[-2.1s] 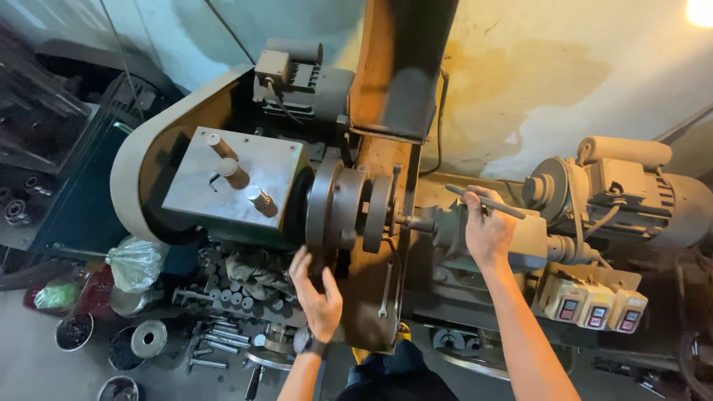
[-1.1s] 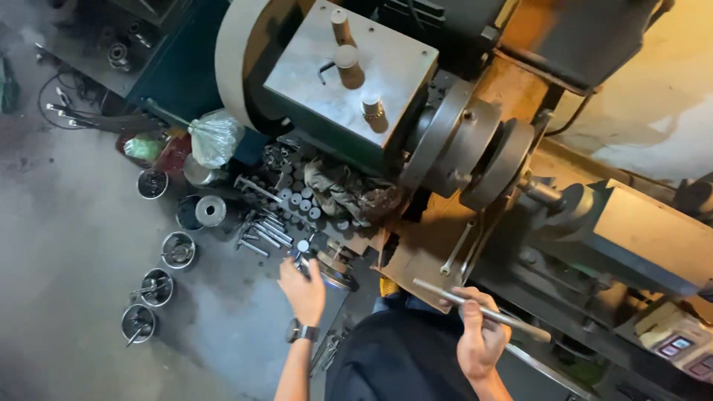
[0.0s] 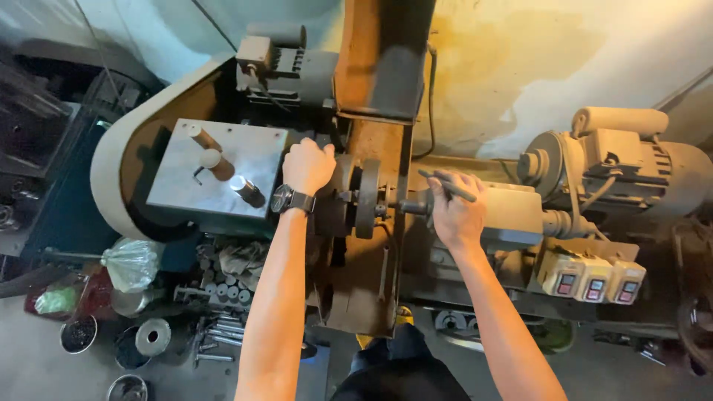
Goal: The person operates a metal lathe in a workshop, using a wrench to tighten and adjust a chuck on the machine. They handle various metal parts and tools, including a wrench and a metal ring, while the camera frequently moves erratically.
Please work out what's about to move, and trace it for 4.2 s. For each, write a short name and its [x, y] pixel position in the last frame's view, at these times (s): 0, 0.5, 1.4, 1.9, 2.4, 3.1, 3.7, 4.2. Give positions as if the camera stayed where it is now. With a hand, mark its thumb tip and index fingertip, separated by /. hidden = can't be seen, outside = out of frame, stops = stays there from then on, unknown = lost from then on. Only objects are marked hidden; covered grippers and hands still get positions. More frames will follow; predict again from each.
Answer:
metal rod: [448, 186] [446, 181] [388, 131] hidden hidden [445, 175] [448, 176] [453, 177]
round lathe chuck: [340, 196] [333, 195] [334, 200] [353, 187] [367, 184] [332, 193] [329, 196] [337, 196]
left hand: [329, 146]/[314, 153] [314, 247]/[296, 229] [320, 147]/[305, 153] [338, 147]/[325, 158] [341, 139]/[330, 142] [312, 216]/[286, 197] [312, 242]/[291, 227] [322, 173]/[305, 165]
right hand: [433, 178]/[440, 172] [430, 176]/[437, 173] [378, 129]/[387, 143] [406, 139]/[413, 149] [368, 134]/[370, 139] [433, 170]/[433, 170] [436, 170]/[435, 171] [441, 171]/[439, 173]

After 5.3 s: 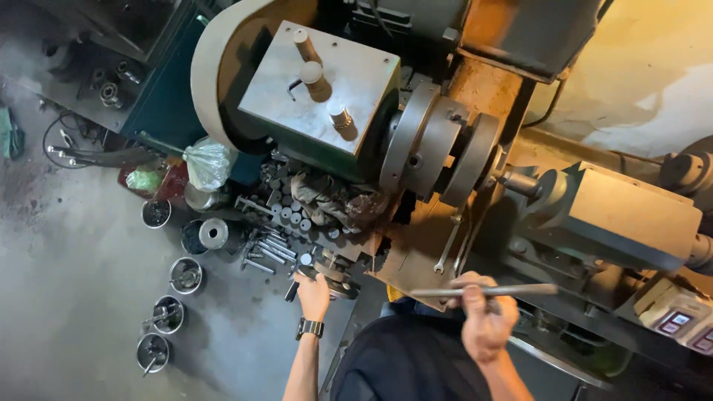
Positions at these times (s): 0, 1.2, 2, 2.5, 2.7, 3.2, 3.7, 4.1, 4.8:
metal rod: [481, 291] [584, 153] [615, 178] [444, 297] [470, 300] [600, 157] [601, 146] stops
round lathe chuck: [437, 148] [435, 149] [443, 148] [443, 148] [443, 148] [466, 149] [463, 147] [476, 148] [455, 148]
left hand: [317, 274]/[297, 270] [397, 204]/[378, 179] [368, 246]/[361, 230] [325, 273]/[303, 272] [317, 272]/[299, 269] [422, 151]/[412, 125] [429, 120]/[414, 102] [415, 154]/[401, 128] [394, 194]/[378, 171]
right hand: [472, 285]/[460, 286] [572, 142]/[569, 146] [604, 167]/[592, 165] [436, 287]/[429, 284] [453, 289]/[444, 285] [600, 145]/[593, 147] [586, 136]/[581, 151] [586, 140]/[581, 147] [589, 140]/[583, 146]

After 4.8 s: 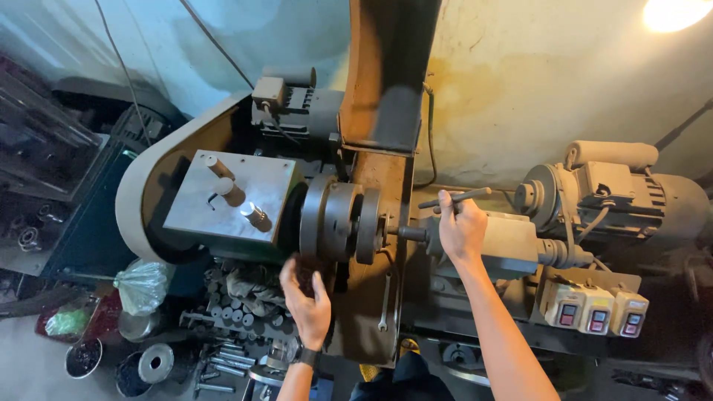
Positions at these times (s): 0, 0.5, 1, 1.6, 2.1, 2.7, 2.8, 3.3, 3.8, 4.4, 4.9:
metal rod: [455, 198] [456, 178] [397, 165] [461, 187] [461, 184] [486, 279] [463, 317] [476, 271] [463, 205] stops
round lathe chuck: [339, 221] [342, 224] [343, 219] [351, 220] [339, 222] [297, 232] [297, 232] [297, 232] [347, 230] [346, 225] [354, 219]
metal handwheel with crank handle: [271, 378] hidden hidden hidden hidden [273, 365] [275, 370] [283, 379] [306, 367] stops
left hand: [315, 268]/[296, 251] [336, 177]/[324, 177] [340, 175]/[323, 184] [329, 238]/[311, 219] [341, 181]/[320, 169] [276, 356]/[265, 352] [268, 366]/[256, 370] [271, 370]/[266, 377] [337, 195]/[320, 185] [322, 273]/[302, 255] [326, 252]/[305, 231]
right hand: [443, 193]/[444, 197] [446, 173]/[441, 174] [385, 168]/[394, 186] [452, 183]/[454, 190] [451, 182]/[453, 192] [450, 301]/[448, 309] [440, 322]/[436, 329] [481, 271]/[481, 270] [450, 201]/[453, 204] stops

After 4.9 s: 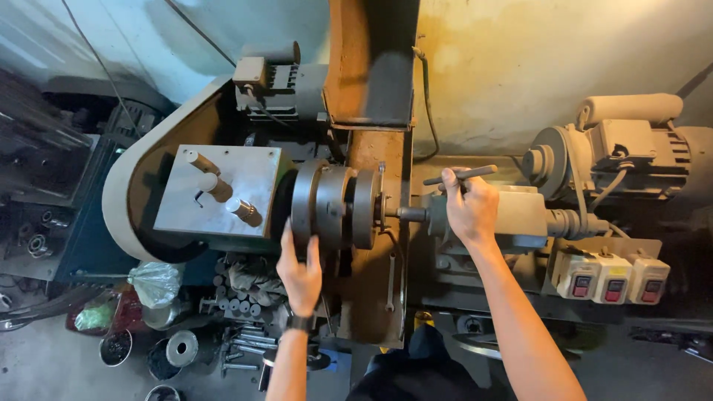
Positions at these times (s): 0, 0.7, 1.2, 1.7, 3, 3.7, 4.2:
metal rod: [460, 175] [396, 149] [388, 148] [441, 156] [443, 147] [435, 128] [440, 147]
left hand: [318, 237]/[293, 217] [323, 170]/[307, 177] [324, 167]/[305, 175] [320, 257]/[296, 242] [321, 164]/[309, 163] [324, 163]/[306, 168] [321, 261]/[300, 246]
right hand: [447, 171]/[448, 173] [393, 141]/[399, 155] [380, 147]/[391, 164] [431, 156]/[437, 162] [429, 144]/[427, 156] [424, 128]/[425, 139] [429, 147]/[434, 155]

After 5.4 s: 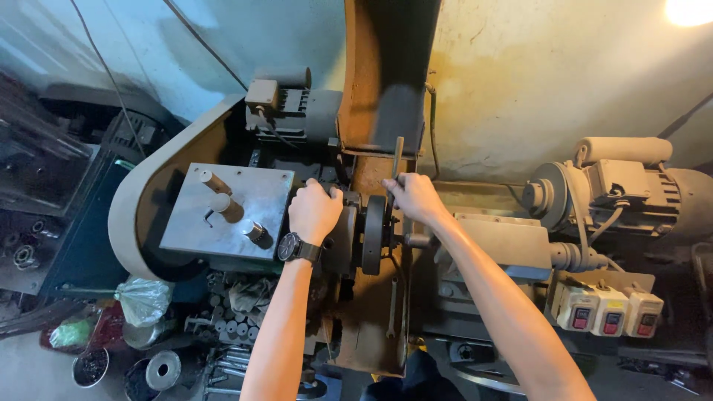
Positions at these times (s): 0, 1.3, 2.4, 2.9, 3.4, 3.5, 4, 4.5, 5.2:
metal rod: [394, 178] [462, 181] [405, 176] [452, 163] [456, 178] [458, 178] [458, 178] [458, 179] [400, 176]
left hand: [334, 188]/[315, 194] [330, 205]/[313, 193] [330, 195]/[312, 192] [336, 192]/[315, 201] [329, 286]/[307, 267] [325, 273]/[297, 256] [325, 237]/[306, 216] [326, 206]/[304, 186] [335, 191]/[320, 194]
right hand: [387, 175]/[396, 192] [452, 179]/[452, 185] [400, 173]/[406, 188] [441, 162]/[439, 166] [447, 177]/[449, 184] [448, 177]/[449, 186] [448, 176]/[448, 186] [448, 177]/[448, 189] [392, 173]/[403, 190]

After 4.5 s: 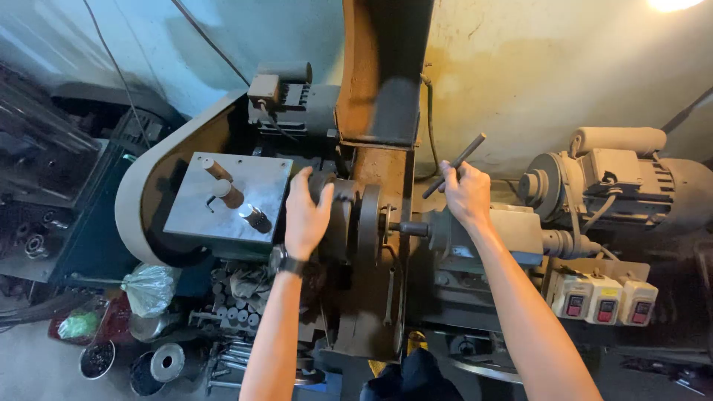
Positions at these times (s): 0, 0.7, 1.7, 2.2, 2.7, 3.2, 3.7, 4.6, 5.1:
metal rod: [453, 166] [397, 164] [459, 168] [463, 166] [461, 156] [414, 150] [446, 171] [450, 173] [421, 167]
left hand: [324, 189]/[303, 169] [334, 177]/[319, 180] [325, 251]/[300, 232] [328, 241]/[304, 223] [336, 173]/[319, 182] [339, 174]/[319, 182] [327, 246]/[306, 227] [323, 271]/[306, 256] [332, 179]/[316, 185]
right hand: [443, 163]/[444, 176] [390, 160]/[400, 177] [451, 166]/[454, 175] [454, 163]/[457, 175] [445, 158]/[446, 152] [411, 145]/[403, 151] [438, 169]/[441, 171] [439, 168]/[444, 175] [421, 153]/[419, 162]

